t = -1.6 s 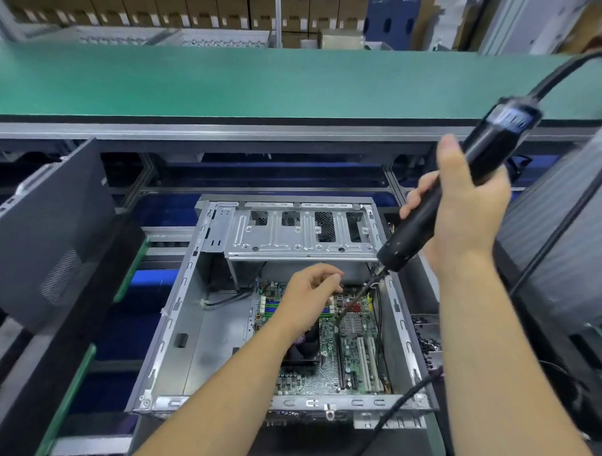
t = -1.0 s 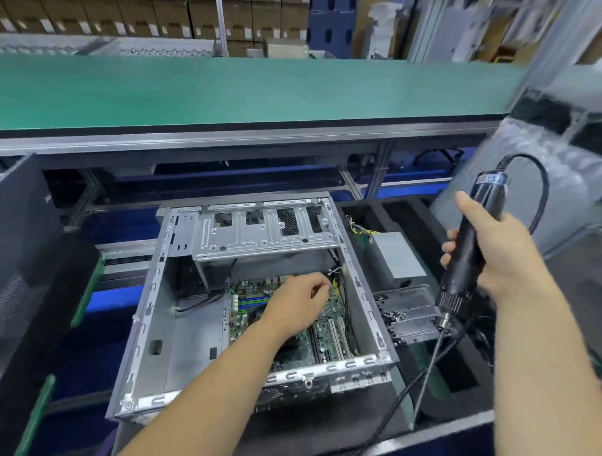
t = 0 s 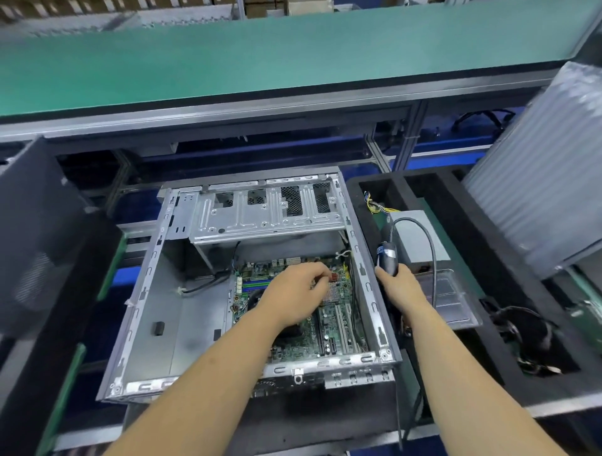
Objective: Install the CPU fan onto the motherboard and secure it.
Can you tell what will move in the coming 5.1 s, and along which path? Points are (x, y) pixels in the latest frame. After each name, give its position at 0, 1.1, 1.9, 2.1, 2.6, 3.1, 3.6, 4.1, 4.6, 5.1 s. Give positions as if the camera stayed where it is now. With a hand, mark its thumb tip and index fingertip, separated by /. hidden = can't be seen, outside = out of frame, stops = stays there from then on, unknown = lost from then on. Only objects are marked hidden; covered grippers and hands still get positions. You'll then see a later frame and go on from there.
black corded electric screwdriver: (392, 280) hidden (279, 277) stops
open metal computer case with motherboard: (256, 282) (257, 281) (227, 274) (225, 278) (228, 278) (219, 279) (238, 280) (231, 280) (217, 276) (219, 279)
left hand: (326, 277)/(332, 277) (242, 240)/(232, 213) (191, 240)/(200, 205) (186, 247)/(190, 218) (204, 244)/(228, 195) (190, 258)/(206, 201) (225, 246)/(239, 202) (228, 252)/(226, 202) (219, 229)/(216, 253) (224, 235)/(219, 257)
right hand: (375, 268)/(382, 274) (347, 235)/(350, 243) (303, 235)/(313, 210) (301, 221)/(303, 194) (300, 274)/(314, 233) (317, 253)/(303, 225) (334, 269)/(336, 225) (320, 227)/(305, 215) (283, 240)/(301, 263) (307, 258)/(310, 223)

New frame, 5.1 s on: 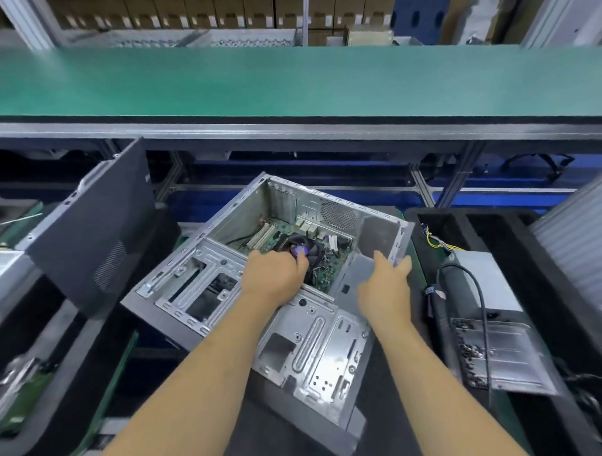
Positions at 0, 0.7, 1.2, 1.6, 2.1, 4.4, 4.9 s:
black corded electric screwdriver: (445, 337) (460, 333) (466, 331) (469, 330) (501, 318) (550, 167) (482, 154)
open metal computer case with motherboard: (287, 293) (320, 303) (319, 305) (319, 306) (318, 304) (333, 328) (330, 324)
left hand: (298, 251)/(287, 271) (328, 281)/(314, 300) (385, 299)/(332, 307) (370, 282)/(331, 307) (365, 278)/(333, 304) (406, 331)/(355, 340) (389, 253)/(390, 245)
right hand: (376, 286)/(380, 251) (415, 269)/(414, 236) (444, 322)/(458, 317) (464, 348)/(454, 330) (450, 303)/(460, 305) (493, 148)/(555, 122) (444, 171)/(471, 165)

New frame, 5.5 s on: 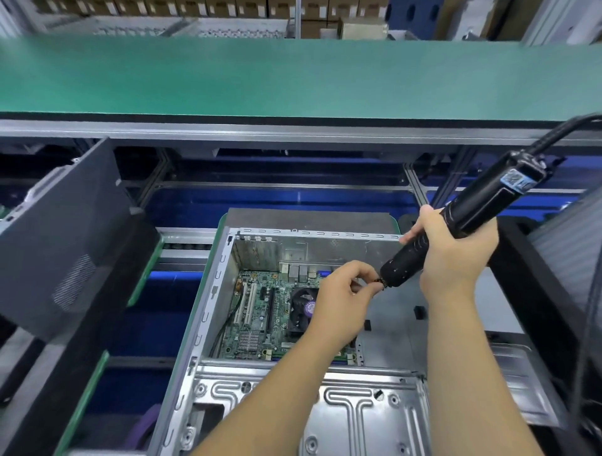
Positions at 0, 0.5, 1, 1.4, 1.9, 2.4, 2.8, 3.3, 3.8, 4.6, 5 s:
black corded electric screwdriver: (459, 218) (509, 218) (533, 194) (525, 190) (517, 195) (526, 196) (525, 200) (483, 200) (450, 191) (408, 202) (403, 207)
left hand: (377, 285)/(380, 283) (348, 290)/(346, 290) (349, 292)/(347, 293) (352, 293)/(348, 295) (351, 292)/(347, 294) (350, 293)/(349, 297) (353, 296)/(349, 299) (355, 301)/(350, 304) (357, 308)/(345, 276) (353, 332)/(345, 299) (354, 332)/(345, 298)
right hand: (425, 207)/(444, 213) (481, 193)/(514, 198) (494, 169)/(532, 171) (488, 170)/(523, 175) (484, 170)/(521, 176) (490, 174)/(521, 180) (484, 179)/(510, 189) (436, 183)/(458, 191) (411, 171)/(436, 175) (387, 186)/(401, 185) (382, 190)/(394, 196)

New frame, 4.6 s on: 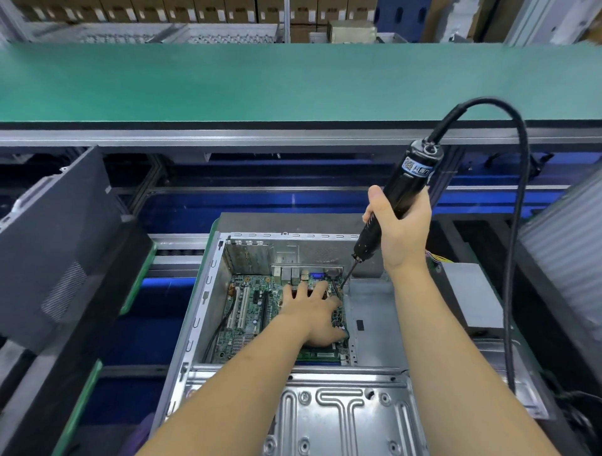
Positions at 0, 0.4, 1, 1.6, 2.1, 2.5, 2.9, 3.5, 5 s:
black corded electric screwdriver: (393, 202) (389, 207) (386, 207) (365, 212) (366, 211) (403, 196) (392, 210) (390, 224) (413, 181)
left hand: (346, 332)/(338, 299) (347, 332)/(338, 299) (347, 332)/(337, 299) (347, 332)/(337, 300) (345, 331)/(336, 299) (345, 314)/(339, 296) (348, 277)/(356, 270) (351, 292)/(354, 295) (295, 290)/(297, 290)
right hand: (372, 187)/(386, 186) (368, 191)/(381, 196) (366, 193)/(379, 195) (338, 205)/(353, 198) (336, 208)/(354, 205) (369, 178)/(383, 191) (377, 181)/(383, 190) (368, 192)/(379, 208) (421, 140)/(416, 147)

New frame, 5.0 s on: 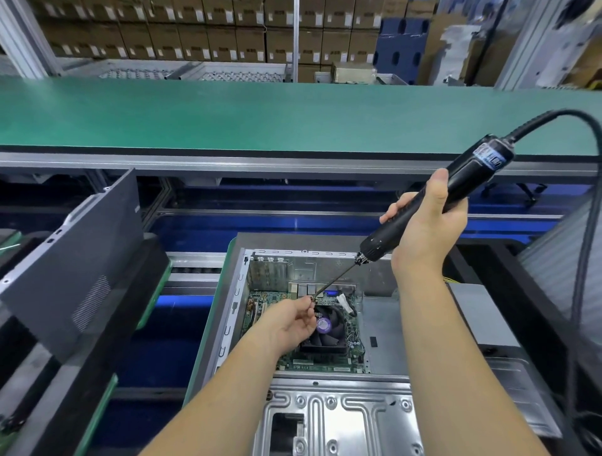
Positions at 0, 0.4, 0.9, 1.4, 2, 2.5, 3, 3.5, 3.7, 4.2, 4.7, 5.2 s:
black corded electric screwdriver: (428, 205) (428, 206) (424, 204) (406, 198) (320, 208) (289, 222) (287, 224) (283, 223) (284, 224) (286, 223) (372, 222) (398, 233)
left hand: (314, 305)/(315, 305) (314, 303)/(318, 302) (315, 303)/(319, 301) (308, 300)/(315, 296) (315, 324)/(298, 340) (315, 319)/(299, 336) (316, 321)/(302, 339) (316, 321)/(300, 338) (316, 321)/(300, 338) (316, 320)/(302, 338) (317, 294)/(323, 286) (340, 285)/(344, 283)
right hand: (435, 171)/(429, 177) (436, 171)/(427, 180) (430, 174)/(422, 182) (404, 168)/(403, 179) (298, 198)/(310, 199) (266, 217)/(280, 217) (264, 219)/(278, 219) (259, 221)/(272, 216) (260, 222)/(272, 218) (261, 218)/(277, 218) (361, 200)/(369, 208) (390, 208)/(391, 219)

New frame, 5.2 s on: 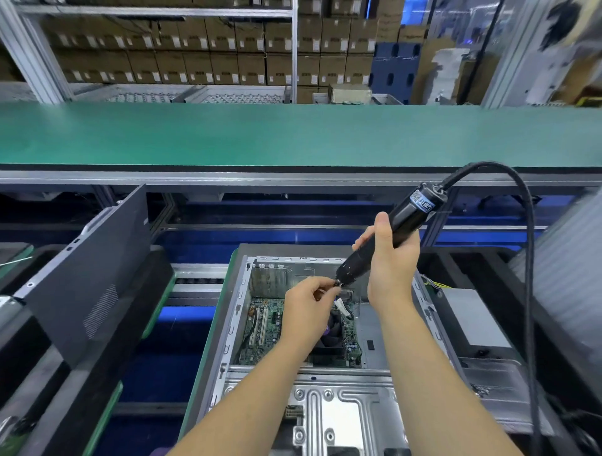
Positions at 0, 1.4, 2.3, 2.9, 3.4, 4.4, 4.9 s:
black corded electric screwdriver: (388, 237) (410, 233) (408, 231) (404, 226) (306, 225) (274, 231) (273, 234)
left hand: (337, 288)/(340, 285) (298, 306)/(300, 300) (296, 303)/(299, 296) (294, 306)/(292, 294) (318, 324)/(304, 329) (308, 342)/(314, 347) (308, 339)/(313, 346)
right hand: (379, 215)/(381, 225) (417, 204)/(418, 208) (418, 199)/(413, 208) (408, 198)/(407, 207) (283, 219)/(297, 216) (251, 227)/(266, 227) (252, 232)/(263, 230)

